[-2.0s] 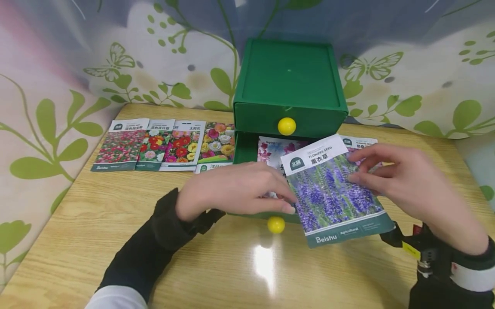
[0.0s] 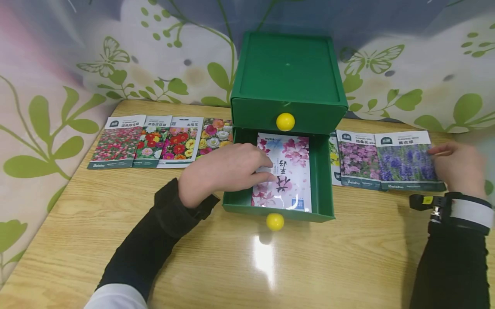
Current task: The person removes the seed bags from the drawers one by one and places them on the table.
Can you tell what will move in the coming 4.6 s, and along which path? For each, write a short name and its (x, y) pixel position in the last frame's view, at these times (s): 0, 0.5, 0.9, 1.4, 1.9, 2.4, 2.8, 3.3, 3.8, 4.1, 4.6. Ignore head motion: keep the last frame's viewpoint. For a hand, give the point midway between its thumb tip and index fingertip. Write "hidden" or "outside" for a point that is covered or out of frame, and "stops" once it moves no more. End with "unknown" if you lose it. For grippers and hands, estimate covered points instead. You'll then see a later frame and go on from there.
purple lavender seed bag: (408, 161) (401, 168) stops
white bag with pink blossoms: (282, 172) (282, 172) (282, 172) (282, 172) (278, 171) (275, 172) (276, 173) (279, 170) (277, 169) (291, 168) (329, 185)
left hand: (269, 180) (269, 179) (267, 175) (261, 173) (259, 173) (260, 172) (259, 175) (264, 159) (258, 144) (267, 155) (290, 193)
right hand: (427, 155) (429, 151) (379, 131) (301, 165) (297, 174) (297, 179) (294, 178) (292, 178) (289, 164) (307, 156) (334, 161)

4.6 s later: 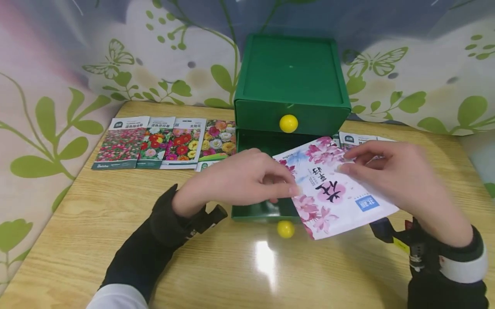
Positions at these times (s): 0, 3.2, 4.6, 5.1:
white bag with pink blossoms: (333, 186) (442, 177) stops
green drawer with yellow knob: (278, 204) (278, 204) (287, 180) (286, 173)
left hand: (293, 195) (273, 142) (260, 103) (260, 103)

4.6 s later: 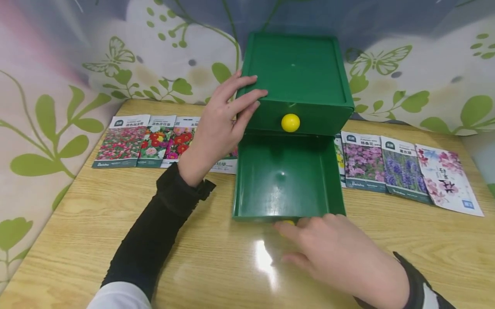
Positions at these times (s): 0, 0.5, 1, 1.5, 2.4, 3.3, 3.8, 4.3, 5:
green drawer with yellow knob: (288, 180) (288, 173) (287, 162) (287, 152) (286, 144) stops
green drawer with yellow knob: hidden hidden hidden hidden (278, 159) (279, 161) (279, 169) (277, 178) (275, 190)
right hand: (277, 240) (279, 215) (275, 191) (279, 171) (286, 158) (274, 171) (274, 192) (272, 214) (269, 232)

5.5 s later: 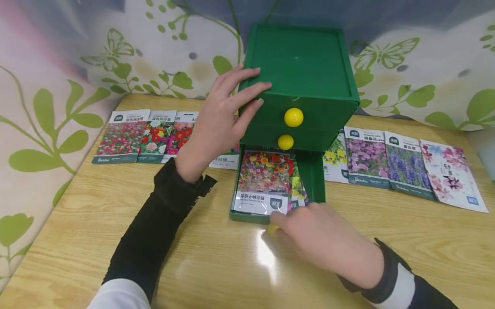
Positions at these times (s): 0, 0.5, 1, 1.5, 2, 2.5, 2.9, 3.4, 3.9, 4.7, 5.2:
mixed wildflower seed bag: (264, 183) (265, 183) (270, 184) (274, 186) (277, 185) (276, 186) (277, 185) (276, 179) (260, 204) (224, 269) (227, 268)
left hand: (265, 97) (265, 98) (265, 99) (265, 102) (266, 177) (261, 183) (261, 181) (262, 166) (245, 185) (205, 250) (209, 252)
right hand: (276, 226) (274, 201) (278, 201) (286, 194) (292, 192) (290, 193) (290, 194) (290, 185) (279, 213) (253, 305) (253, 293)

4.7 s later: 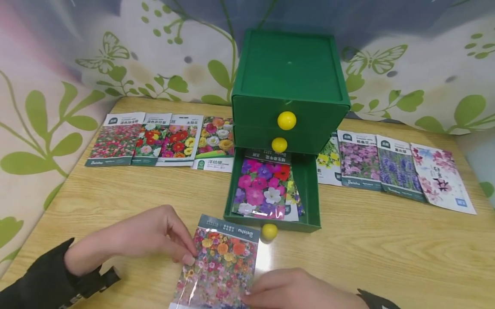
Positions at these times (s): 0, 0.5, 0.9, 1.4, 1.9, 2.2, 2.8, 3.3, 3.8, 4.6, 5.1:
pink and purple petunia seed bag: (262, 184) (262, 184) (262, 184) (262, 184) (262, 184) (262, 184) (268, 182) (268, 182) (269, 181) (279, 192) (283, 245)
left hand: (198, 252) (203, 255) (208, 251) (209, 245) (213, 235) (229, 200) (250, 187) (252, 191) (253, 185) (255, 202) (247, 255)
right hand: (247, 307) (246, 295) (250, 283) (256, 272) (281, 239) (289, 202) (281, 200) (284, 195) (285, 188) (300, 197) (308, 246)

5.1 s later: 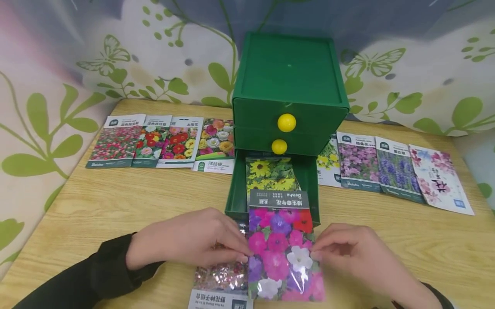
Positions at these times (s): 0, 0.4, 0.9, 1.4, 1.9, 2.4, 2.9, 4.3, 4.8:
pink and purple petunia seed bag: (283, 245) (274, 275) (269, 276) stops
yellow sunflower seed bag: (271, 178) (271, 178) (271, 178) (271, 178) (271, 178) (271, 178) (270, 185) (283, 184) (300, 196)
left hand: (248, 256) (239, 297) (241, 291) (244, 282) (251, 238) (252, 190) (248, 191) (264, 182) (276, 204)
right hand: (308, 247) (304, 293) (298, 287) (295, 278) (306, 240) (295, 196) (292, 195) (298, 183) (318, 192)

